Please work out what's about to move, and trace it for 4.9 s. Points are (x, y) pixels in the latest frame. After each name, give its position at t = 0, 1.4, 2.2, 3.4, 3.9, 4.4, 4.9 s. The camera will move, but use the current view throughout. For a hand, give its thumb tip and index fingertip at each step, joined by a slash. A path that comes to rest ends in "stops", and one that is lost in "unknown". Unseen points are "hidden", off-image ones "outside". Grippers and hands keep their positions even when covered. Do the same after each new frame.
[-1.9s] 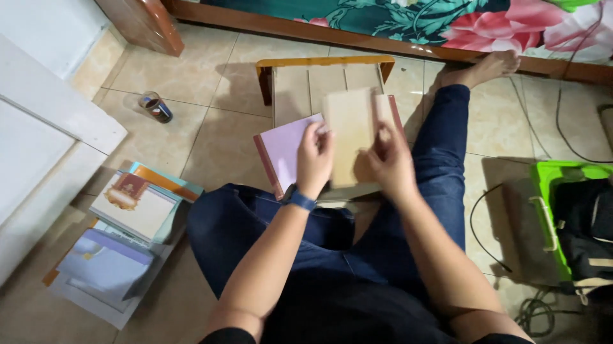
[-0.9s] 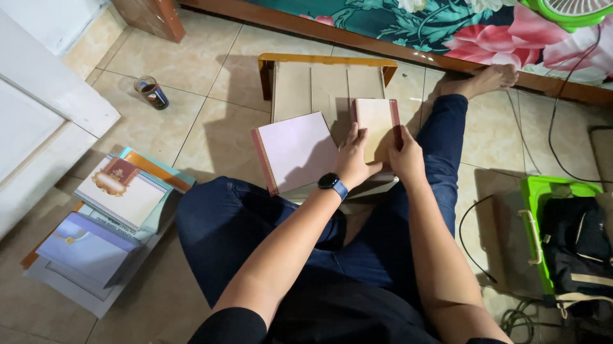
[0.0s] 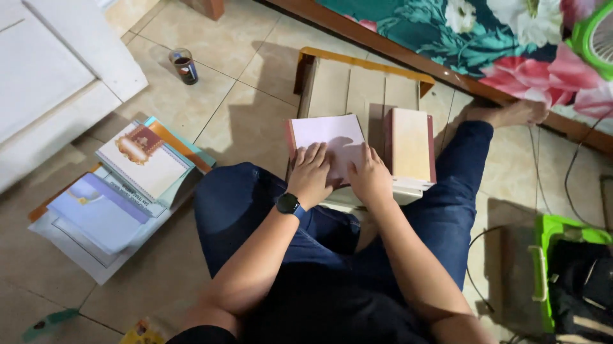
cream and lilac card with maroon edge: (328, 145) (312, 147) (300, 149) (313, 159) (309, 170) (338, 164) (416, 150)
left hand: (332, 184)/(327, 161) (322, 172)/(325, 154) (310, 159)/(311, 138) (315, 169)/(332, 147) (305, 157)/(276, 133) (322, 165)/(321, 161) (409, 159)/(384, 138)
right hand: (349, 167)/(365, 144) (327, 175)/(322, 158) (316, 149)/(314, 119) (349, 176)/(353, 150) (351, 176)/(353, 154) (344, 183)/(364, 154) (426, 162)/(441, 145)

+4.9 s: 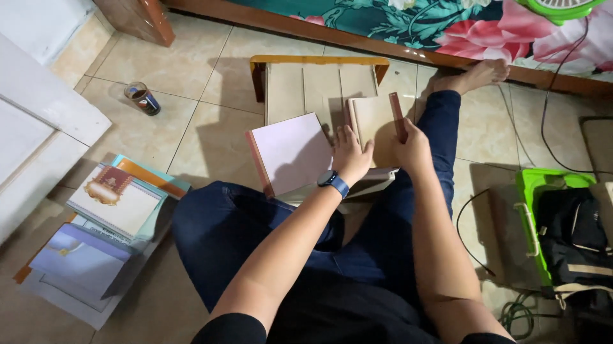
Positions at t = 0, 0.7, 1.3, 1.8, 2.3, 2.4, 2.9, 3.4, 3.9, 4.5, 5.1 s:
cream and lilac card with maroon edge: (290, 153) (290, 153) (280, 150) (274, 151) (276, 150) (270, 153) (258, 156) (264, 156) (266, 155) (273, 156) (281, 169)
left hand: (373, 141)/(345, 126) (337, 148)/(328, 131) (308, 186)/(297, 149) (302, 184)/(295, 148) (301, 177)/(292, 149) (295, 180)/(287, 172) (283, 159)/(278, 138) (278, 157)/(275, 139) (279, 158)/(276, 139) (281, 159)/(277, 139) (285, 171)/(288, 146)
right hand: (392, 141)/(403, 120) (387, 135)/(400, 111) (320, 167)/(338, 157) (319, 165)/(334, 147) (322, 149)/(327, 134) (334, 143)/(308, 137) (304, 181)/(292, 165) (281, 143)/(271, 122) (287, 152)/(280, 129) (300, 177)/(295, 155) (313, 182)/(313, 151)

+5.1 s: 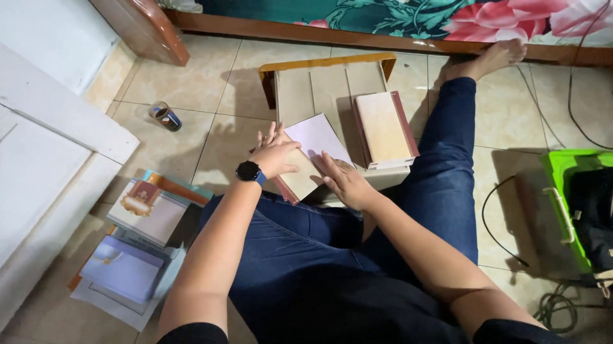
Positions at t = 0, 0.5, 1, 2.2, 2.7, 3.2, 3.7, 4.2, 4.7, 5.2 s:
cream and lilac card with maroon edge: (293, 170) (288, 173) (310, 151) (385, 123) stops
cream and lilac card with maroon edge: (315, 140) (315, 140) (315, 140) (315, 140) (288, 151) (287, 152) (292, 149) (288, 152) (271, 161) (276, 158)
left hand: (298, 172)/(299, 147) (291, 169)/(262, 152) (294, 164)/(293, 158) (386, 164)/(369, 129) (318, 188)/(306, 152) (317, 181)/(304, 161) (320, 178)/(304, 160) (314, 176)/(302, 152) (290, 153)/(283, 128) (291, 160)/(284, 141)
right hand: (324, 180)/(322, 150) (326, 182)/(326, 151) (337, 177)/(345, 148) (399, 141)/(406, 121) (326, 168)/(336, 150) (329, 154)/(342, 138) (333, 153)/(328, 136) (313, 158)/(315, 150) (304, 179)/(298, 169) (294, 152)/(284, 132)

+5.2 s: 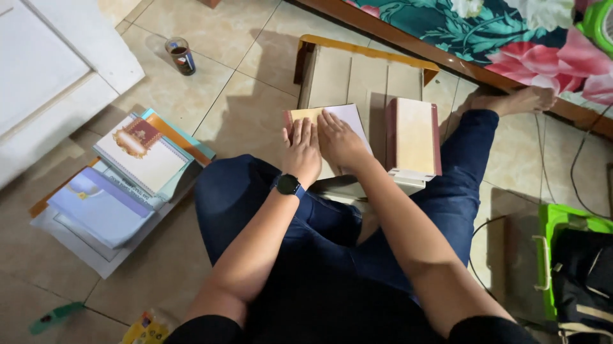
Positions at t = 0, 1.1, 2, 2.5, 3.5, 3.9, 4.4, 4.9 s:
cream and lilac card with maroon edge: (308, 141) (303, 165) (395, 142) (424, 137) stops
cream and lilac card with maroon edge: (349, 120) (349, 120) (349, 120) (349, 120) (337, 131) (337, 135) (342, 132) (318, 140)
left hand: (316, 147)/(314, 125) (317, 169)/(306, 140) (380, 135)/(376, 123) (417, 147)/(394, 126) (342, 164)/(338, 136) (339, 172)/(334, 142) (341, 162)/(333, 139) (301, 138)/(301, 113)
right hand: (321, 139)/(317, 115) (354, 169)/(354, 144) (401, 159)/(427, 130) (433, 150)/(452, 126) (346, 157)/(365, 137) (355, 155)/(366, 132) (340, 163)/(349, 141) (335, 170)/(332, 151)

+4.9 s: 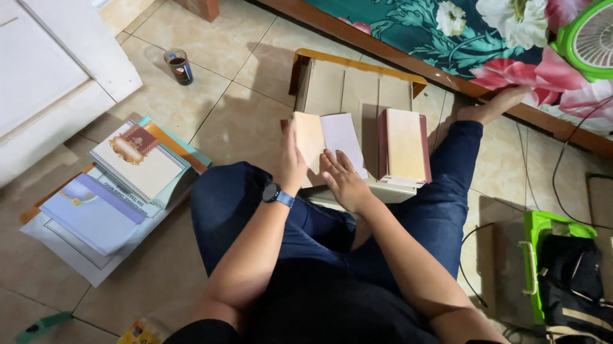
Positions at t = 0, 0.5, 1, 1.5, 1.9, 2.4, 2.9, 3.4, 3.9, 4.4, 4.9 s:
cream and lilac card with maroon edge: (309, 145) (303, 148) (302, 152) (304, 151) (310, 149) (312, 153) (293, 158) (343, 164) (427, 143) (412, 147) (414, 146)
left hand: (294, 146)/(294, 121) (310, 155)/(310, 137) (307, 155)/(310, 137) (315, 164)/(313, 139) (316, 161)/(314, 137) (319, 176)/(336, 153) (311, 170)/(326, 153) (331, 145)/(329, 142) (400, 148)/(387, 129) (414, 159)/(390, 140) (339, 157)/(338, 139)
right hand: (326, 176)/(324, 158) (321, 162)/(318, 149) (316, 145)/(313, 122) (316, 151)/(314, 125) (332, 190)/(328, 161) (344, 177)/(341, 160) (347, 176)/(343, 159) (343, 180)/(350, 176) (431, 150)/(439, 141) (418, 158)/(432, 146) (366, 175)/(375, 151)

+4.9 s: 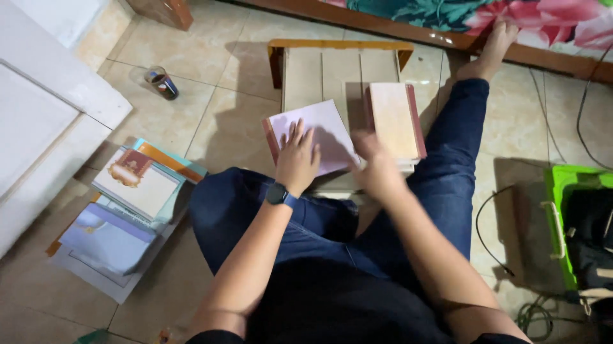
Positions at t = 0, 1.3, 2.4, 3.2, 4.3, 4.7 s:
cream and lilac card with maroon edge: (310, 140) (295, 140) (301, 140) (278, 142) (269, 146) (274, 144)
left hand: (316, 148)/(312, 129) (314, 171)/(308, 156) (315, 167)/(310, 150) (305, 145)/(311, 155) (295, 143)/(288, 125) (297, 146)/(290, 126)
right hand: (347, 162)/(352, 135) (339, 149)/(345, 129) (338, 148)/(339, 135) (322, 161)/(334, 130) (313, 159)/(301, 139) (308, 153)/(298, 130)

